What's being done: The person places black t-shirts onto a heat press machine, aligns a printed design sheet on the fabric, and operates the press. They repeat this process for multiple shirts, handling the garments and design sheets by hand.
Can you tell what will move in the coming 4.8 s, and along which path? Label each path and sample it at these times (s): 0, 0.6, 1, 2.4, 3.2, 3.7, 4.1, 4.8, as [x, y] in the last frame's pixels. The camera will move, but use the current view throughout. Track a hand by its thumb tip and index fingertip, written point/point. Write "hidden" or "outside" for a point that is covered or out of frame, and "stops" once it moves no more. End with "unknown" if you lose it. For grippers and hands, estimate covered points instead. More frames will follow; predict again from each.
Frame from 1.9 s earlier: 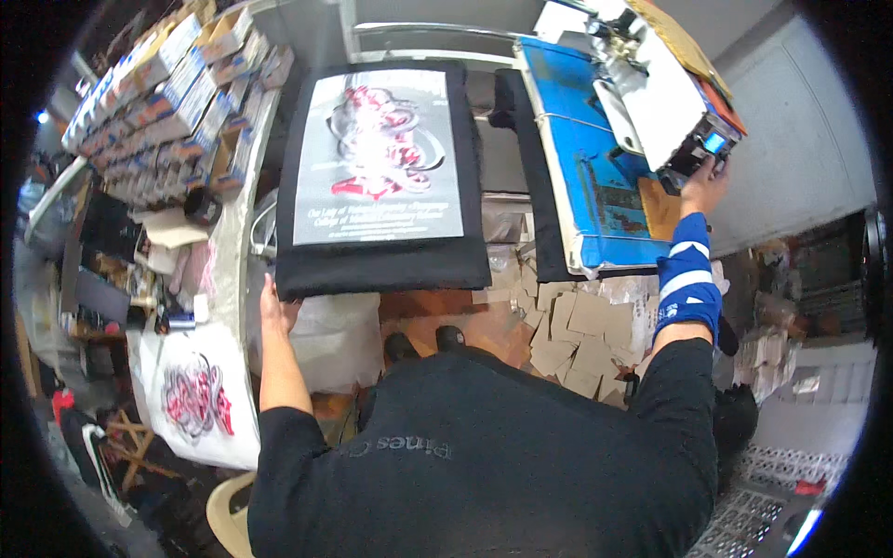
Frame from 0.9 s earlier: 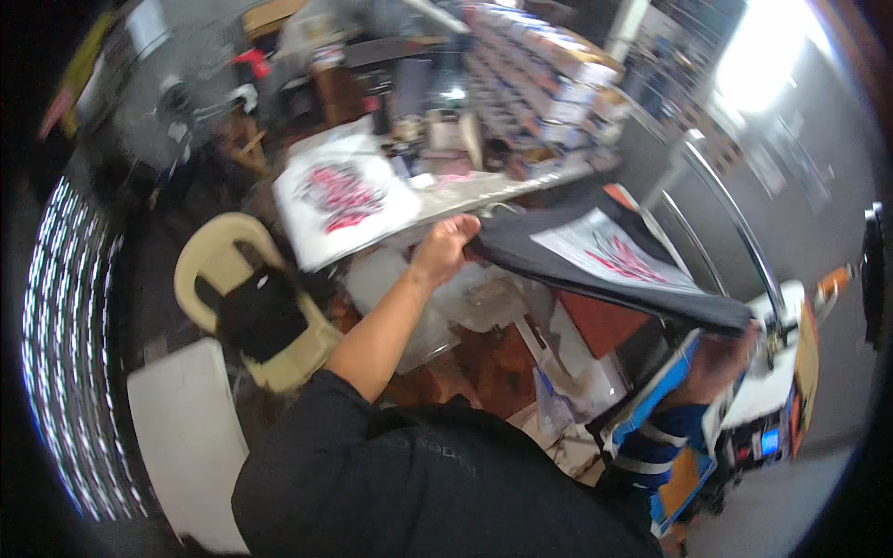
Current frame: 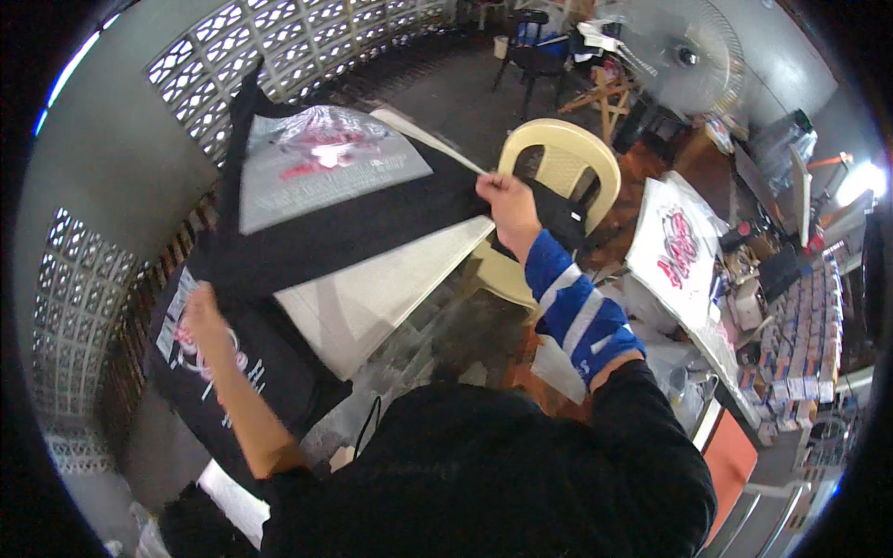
black t-shirt with large transfer sheet: [332, 188] [371, 230] [420, 219] [420, 219] hidden hidden hidden hidden
plain black t-shirt: [555, 218] [555, 218] [555, 218] [653, 222] [620, 442] [571, 460] [545, 467] [590, 429]
cardboard shirt insert: hidden hidden hidden hidden hidden [598, 419] [490, 489] [459, 451]
left hand: [210, 292]/[206, 291] [388, 290]/[365, 283] [596, 287]/[603, 275] [645, 253]/[650, 242] [638, 393]/[646, 400] [598, 446]/[603, 453] [556, 447]/[557, 435] [634, 373]/[639, 378]
right hand: [477, 187]/[477, 183] [592, 421]/[591, 416] [536, 488]/[541, 483] [672, 309]/[661, 299] [631, 479]/[617, 470] [597, 468]/[590, 461] [477, 514]/[480, 507] [563, 475]/[561, 481]

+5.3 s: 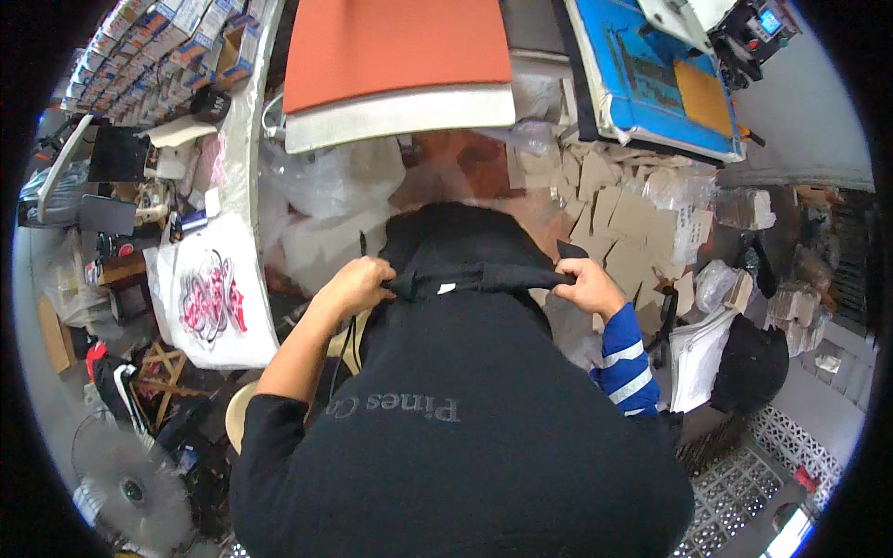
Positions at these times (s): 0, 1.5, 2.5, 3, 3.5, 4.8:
plain black t-shirt: [472, 268] [425, 221] [614, 304] [557, 359] [470, 248] [403, 38]
left hand: [390, 296]/[386, 281] [282, 233]/[286, 219] [647, 156]/[642, 151] [542, 206]/[543, 196] [314, 190]/[306, 181] outside
right hand: [559, 287]/[565, 281] [577, 203]/[565, 191] [703, 384]/[705, 377] [629, 407]/[631, 404] [624, 293]/[624, 282] outside

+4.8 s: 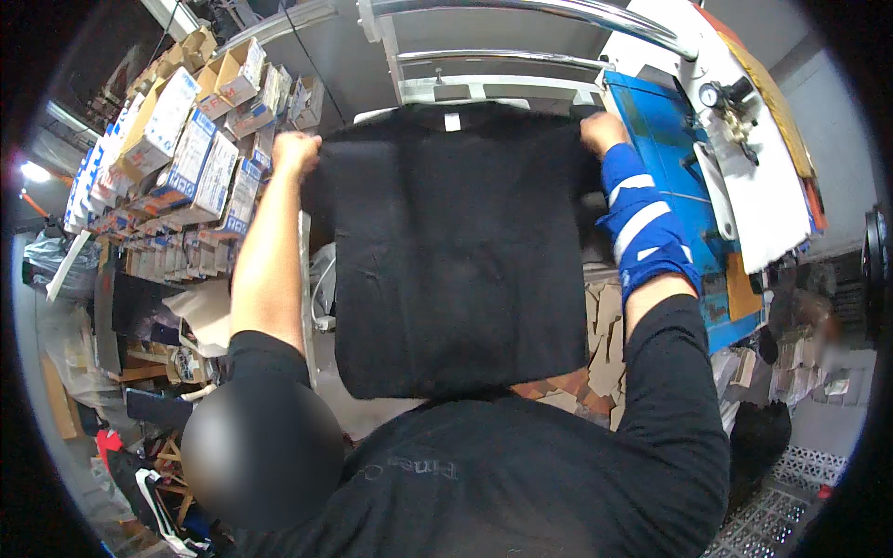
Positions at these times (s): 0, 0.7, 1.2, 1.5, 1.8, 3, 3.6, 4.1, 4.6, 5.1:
plain black t-shirt: [458, 251] [453, 244] [452, 257] [452, 257] [455, 259] [454, 259] [461, 277] [460, 274] [450, 248] [448, 244]
left hand: [306, 149]/[301, 155] [400, 154]/[388, 129] [374, 355]/[353, 330] [346, 337]/[351, 334] [336, 338]/[341, 338] [345, 358]/[355, 359] [334, 359]/[338, 354] [334, 322]/[347, 324] [335, 281]/[367, 282] [317, 189]/[313, 190]
right hand: [575, 121]/[572, 124] [464, 140]/[476, 116] [541, 351]/[554, 317] [581, 297]/[573, 297] [583, 305]/[579, 303] [592, 315]/[582, 315] [592, 317]/[581, 317] [587, 289]/[575, 295] [578, 247]/[550, 253] [555, 151]/[573, 145]

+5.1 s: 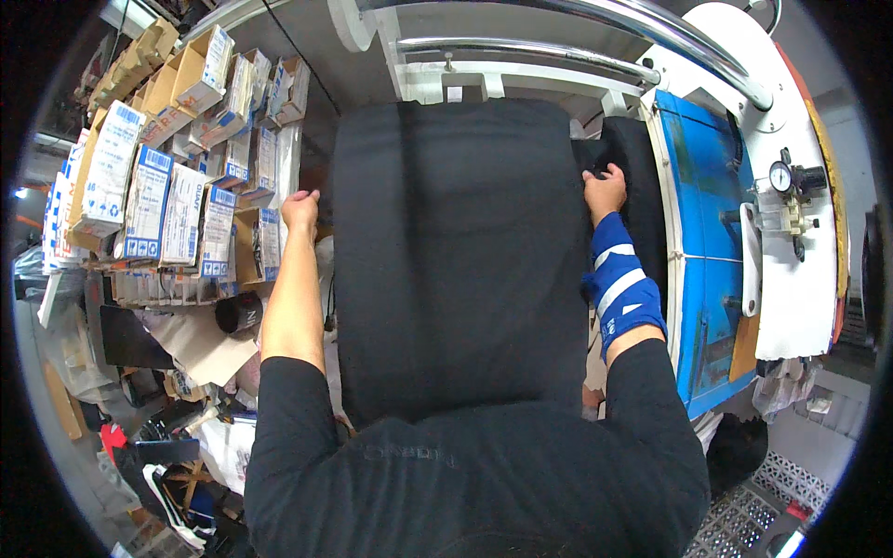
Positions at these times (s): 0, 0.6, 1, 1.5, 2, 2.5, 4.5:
plain black t-shirt: [458, 258] [456, 248] [465, 256] [462, 269] [463, 278] [467, 301] [459, 258]
left hand: [311, 182]/[307, 180] [322, 138]/[316, 145] [412, 141]/[398, 117] [360, 327]/[338, 303] [339, 375]/[346, 371] [333, 374]/[338, 358] [325, 158]/[317, 159]
right hand: [590, 162]/[610, 157] [578, 129]/[586, 141] [488, 138]/[499, 110] [564, 314]/[585, 291] [599, 347]/[590, 344] [601, 348]/[593, 341] [589, 145]/[593, 156]

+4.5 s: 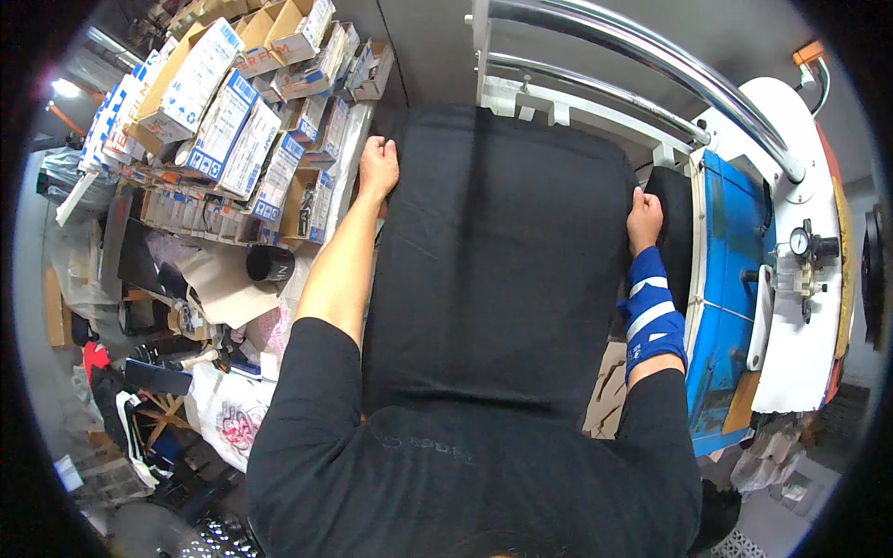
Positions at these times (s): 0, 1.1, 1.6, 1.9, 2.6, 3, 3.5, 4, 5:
plain black t-shirt: [495, 265] [478, 293] [511, 274] [511, 274] [511, 274] [511, 274] [511, 274] [511, 274] [503, 269]
small pink logo transfer: hidden [288, 308] [509, 297] [560, 257] [569, 198] [567, 197] stops
left hand: [394, 141]/[385, 140] [298, 315]/[292, 313] [493, 296]/[496, 291] [512, 152]/[525, 140] [540, 164]/[548, 152] [543, 225]/[543, 197] [538, 223]/[541, 199] unknown
right hand: [635, 188]/[636, 199] [546, 334]/[546, 327] [537, 299]/[536, 297] [585, 259]/[587, 258] [573, 225]/[591, 206] [563, 232]/[583, 210] [564, 235]/[585, 215] [565, 234]/[583, 214] [618, 201]/[609, 200]

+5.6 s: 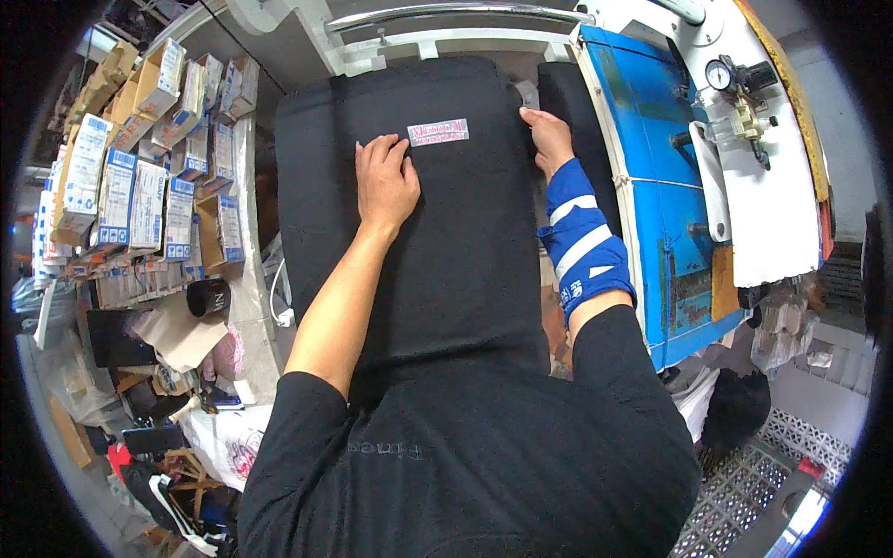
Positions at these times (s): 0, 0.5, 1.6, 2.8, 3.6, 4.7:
black t-shirt with small pink logo: [586, 139] [586, 139] [586, 139] [586, 139] [658, 240] [577, 358]
blue and white heat press head: [698, 181] [698, 181] [693, 184] [465, 252] [429, 238] [429, 238]
left hand: [406, 158]/[405, 142] [408, 150]/[405, 135] [407, 142]/[406, 130] [224, 307]/[218, 296] [634, 259]/[652, 246] [558, 454]/[559, 447]
right hand: [518, 107]/[516, 109] [645, 292]/[647, 289] [720, 270]/[744, 272] [463, 368]/[554, 333] [747, 471]/[743, 449] [695, 379]/[694, 371]

